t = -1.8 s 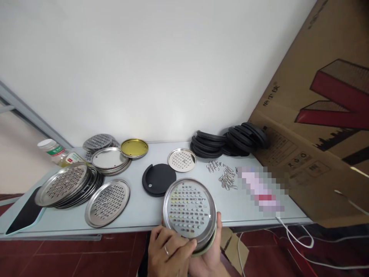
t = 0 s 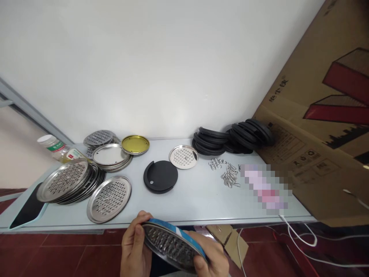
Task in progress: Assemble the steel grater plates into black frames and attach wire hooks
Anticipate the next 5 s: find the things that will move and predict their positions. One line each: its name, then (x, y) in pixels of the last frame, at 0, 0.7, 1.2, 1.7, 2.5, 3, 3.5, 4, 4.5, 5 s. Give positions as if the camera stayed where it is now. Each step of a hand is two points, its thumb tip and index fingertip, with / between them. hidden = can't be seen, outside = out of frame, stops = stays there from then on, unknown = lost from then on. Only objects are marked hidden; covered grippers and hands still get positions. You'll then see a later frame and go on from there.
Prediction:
olive-gold metal tray: (175, 240) hidden hidden (187, 229) (184, 224) (185, 227) (187, 230) (188, 240) (186, 234) (182, 239)
steel grater plate with smooth back: (173, 248) (185, 221) (185, 224) (187, 224) (178, 226) (175, 224) (173, 222) (175, 225) (180, 237) (181, 235)
left hand: (138, 224)/(143, 217) (163, 214)/(161, 198) (161, 208)/(164, 199) (163, 208)/(165, 206) (153, 205)/(151, 202) unknown

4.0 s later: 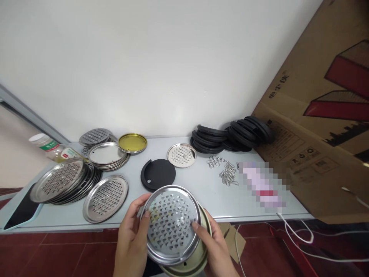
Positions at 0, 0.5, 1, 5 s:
olive-gold metal tray: (184, 239) (183, 233) (178, 238) (188, 215)
steel grater plate with smooth back: (171, 225) (176, 236) (178, 234) (186, 212)
left hand: (152, 207)/(147, 196) (156, 212)/(156, 199) (153, 205)/(155, 198) (173, 211)/(174, 215)
right hand: (196, 219)/(194, 205) (200, 216)/(196, 205) (201, 212)/(192, 207) unknown

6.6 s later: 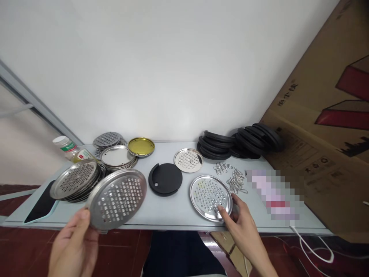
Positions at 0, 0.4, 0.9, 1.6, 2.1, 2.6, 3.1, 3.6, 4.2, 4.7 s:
steel grater plate with smooth back: hidden (210, 198) (210, 198) (209, 196) (206, 197) (212, 195) (201, 198) (198, 198) (201, 200) (206, 209)
perforated steel grater plate: (116, 199) (154, 207) (97, 197) (115, 198) stops
left hand: (93, 209)/(95, 206) (131, 209)/(133, 197) (103, 220)/(99, 216) (124, 219)/(124, 211) (183, 215)/(181, 199) (194, 200)/(190, 187) (188, 204)/(180, 191) (185, 203)/(179, 189) (189, 206)/(178, 190) (191, 212)/(183, 192)

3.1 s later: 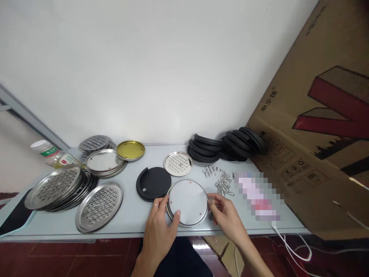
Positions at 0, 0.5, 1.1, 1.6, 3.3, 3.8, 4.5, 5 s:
olive-gold metal tray: (187, 206) (185, 207) (188, 208) hidden (193, 207) (192, 205) (194, 207) (195, 207)
steel grater plate with smooth back: (188, 202) (185, 203) (188, 205) (192, 214) (196, 203) stops
smartphone in light blue case: (14, 217) (14, 217) (14, 217) (14, 217) hidden hidden (156, 233) (160, 227)
left hand: (175, 210)/(168, 195) (172, 208)/(168, 194) (175, 211)/(166, 195) (176, 218)/(170, 197) unknown
right hand: (207, 197)/(205, 197) (199, 206)/(201, 202) (201, 206)/(201, 199) (207, 209)/(200, 202) (204, 200)/(205, 194) stops

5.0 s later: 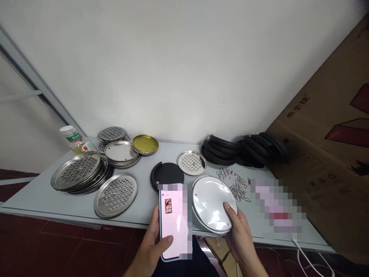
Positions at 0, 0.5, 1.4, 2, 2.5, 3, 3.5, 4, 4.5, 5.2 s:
smartphone in light blue case: (174, 222) (172, 223) (181, 229) (184, 232) stops
left hand: (169, 231)/(159, 204) (162, 211)/(158, 200) (181, 254)/(165, 204) (184, 257)/(169, 205) (187, 257)/(170, 204) (187, 264)/(170, 204) (195, 269)/(177, 204) (192, 264)/(175, 202) (192, 265)/(173, 201) (192, 262)/(173, 201)

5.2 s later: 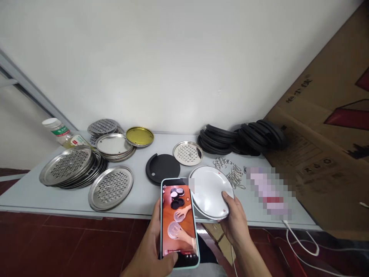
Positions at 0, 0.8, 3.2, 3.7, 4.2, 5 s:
olive-gold metal tray: (210, 195) (211, 196) (209, 195) (209, 191) (210, 191) (195, 193)
steel grater plate with smooth back: (211, 192) (212, 193) (211, 192) (211, 188) (212, 188) (195, 190)
smartphone in light blue case: (179, 223) (173, 222) hidden hidden (36, 191) (36, 191)
round black plastic frame: (163, 168) (163, 168) (163, 168) (163, 168) (163, 168) (170, 191)
left hand: (185, 250)/(168, 192) (180, 265)/(167, 194) unknown
right hand: (221, 191)/(220, 187) (220, 191)/(221, 190) (221, 193)/(222, 189) (222, 191)/(222, 192) (224, 191)/(223, 192) (207, 189)/(202, 186)

